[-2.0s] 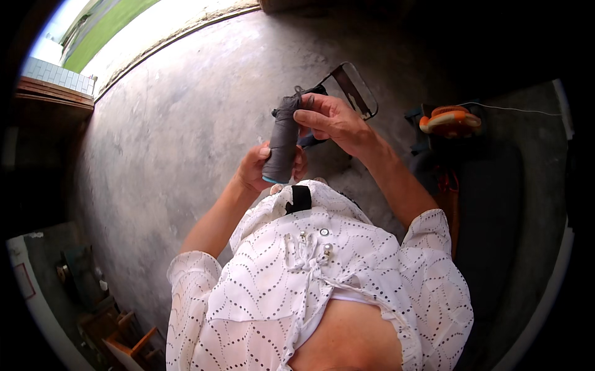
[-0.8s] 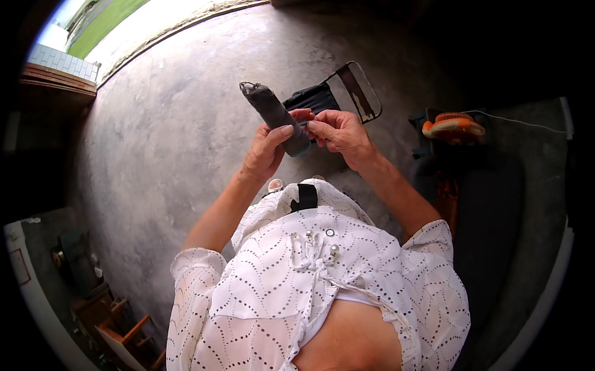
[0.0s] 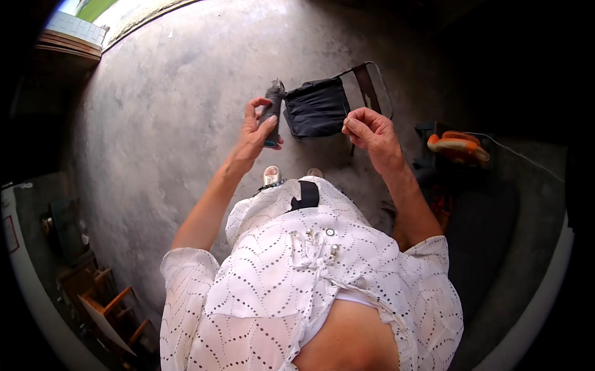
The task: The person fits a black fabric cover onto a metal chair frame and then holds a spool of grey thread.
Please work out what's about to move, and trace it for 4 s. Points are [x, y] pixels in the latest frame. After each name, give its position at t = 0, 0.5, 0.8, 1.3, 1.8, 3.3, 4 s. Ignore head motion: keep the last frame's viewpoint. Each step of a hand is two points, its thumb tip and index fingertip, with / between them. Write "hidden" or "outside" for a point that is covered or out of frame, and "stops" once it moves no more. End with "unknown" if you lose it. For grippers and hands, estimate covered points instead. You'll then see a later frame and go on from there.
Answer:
grey thread spool: [271, 114] [245, 84] [175, 51] outside outside hidden hidden
left hand: [277, 118]/[273, 105] [249, 96]/[256, 95] [175, 57]/[180, 58] [160, 2]/[159, 5] outside unknown
right hand: [349, 122]/[347, 125] [254, 98]/[253, 102] [180, 58]/[180, 63] outside outside unknown

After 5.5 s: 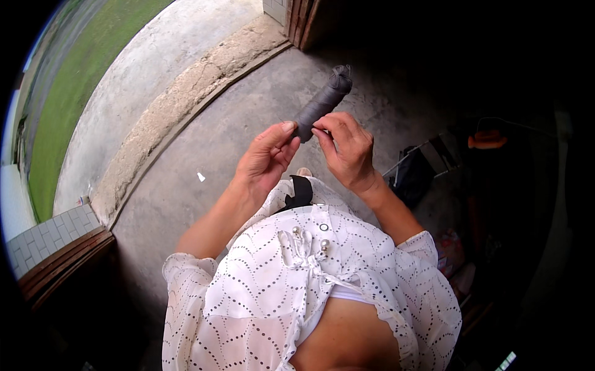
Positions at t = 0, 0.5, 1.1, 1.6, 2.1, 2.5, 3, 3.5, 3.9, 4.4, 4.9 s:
grey thread spool: [322, 105] [313, 99] [325, 108] [312, 102] [316, 104] [310, 101] [304, 99] [324, 137] [278, 116] [192, 101] [174, 100]
sewing needle: [292, 131] [280, 126] [312, 141] [279, 126] [282, 129] [280, 127] [277, 127] hidden hidden hidden [145, 98]
left hand: [287, 126]/[288, 125] [278, 123]/[279, 124] [303, 140]/[301, 136] [277, 125]/[276, 124] [279, 127]/[279, 127] [277, 125]/[276, 126] [275, 125]/[273, 125] [291, 145]/[290, 142] [249, 122]/[246, 120] [165, 111]/[164, 113] [142, 104]/[142, 106]
right hand: [319, 132]/[321, 128] [332, 118]/[336, 114] [328, 107]/[325, 116] [326, 121]/[326, 118] [307, 148]/[308, 127] [309, 134]/[311, 130] [317, 126]/[320, 123] [357, 98]/[356, 100] [402, 111]/[403, 111] [478, 139]/[479, 144] [450, 182]/[451, 175]

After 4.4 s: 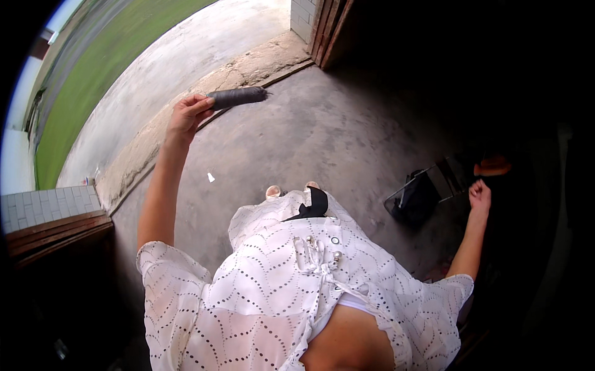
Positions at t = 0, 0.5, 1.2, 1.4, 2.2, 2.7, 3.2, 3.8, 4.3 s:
grey thread spool: [236, 96] [222, 91] [254, 82] [233, 69] [241, 62] [235, 79] [203, 89] [307, 80] [254, 87]
sewing needle: hidden [194, 80] [221, 63] [219, 60] [211, 49] [203, 67] [231, 60] [274, 54] hidden
left hand: [208, 99]/[207, 100] [190, 86]/[188, 87] [221, 63]/[220, 66] [200, 64]/[200, 66] [212, 48]/[213, 50] [206, 66]/[206, 68] [178, 78]/[178, 78] [277, 53]/[275, 56] [230, 69]/[229, 70]
right hand: [481, 178]/[481, 183] [450, 215]/[452, 209] [387, 121]/[378, 129] [428, 128]/[422, 131] [383, 131]/[385, 114] [405, 117]/[405, 131] [465, 231]/[468, 232] [289, 121]/[291, 101] [434, 149]/[434, 158]

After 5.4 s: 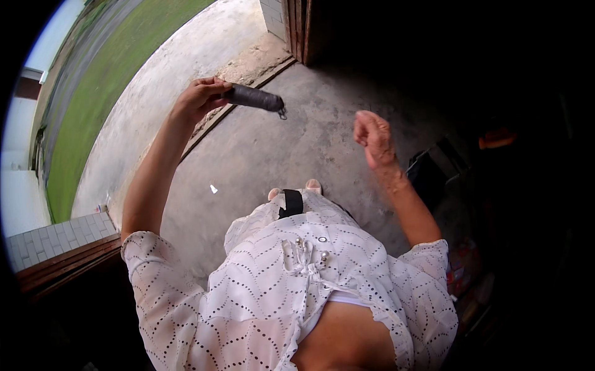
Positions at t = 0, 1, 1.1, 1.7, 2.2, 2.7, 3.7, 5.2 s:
grey thread spool: [253, 97] [288, 70] [304, 68] [305, 151] [304, 166] [312, 135] [301, 171] [426, 169]
sewing needle: hidden [258, 50] [274, 48] [302, 98] [322, 139] [334, 99] [334, 145] hidden
left hand: [228, 82]/[226, 84] [256, 50]/[253, 51] [275, 47]/[271, 47] [312, 116]/[311, 119] [321, 141]/[316, 144] [333, 103]/[329, 108] [331, 147]/[325, 147] [380, 114]/[377, 118]
right hand: [361, 114]/[364, 132] [357, 134]/[363, 108] [306, 115]/[308, 92] [361, 127]/[339, 130] [396, 180]/[386, 191] [385, 169]/[384, 175] [342, 175]/[333, 191] [429, 171]/[425, 179]

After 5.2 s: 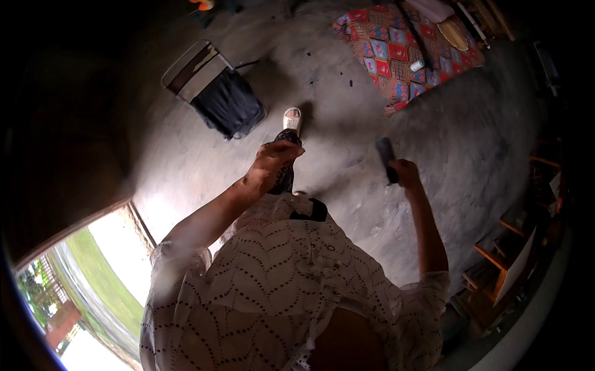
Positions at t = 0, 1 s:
grey thread spool: [388, 160] [340, 111]
left hand: [300, 151]/[300, 154] [249, 79]/[247, 83]
right hand: [392, 164]/[391, 171] [344, 101]/[339, 108]

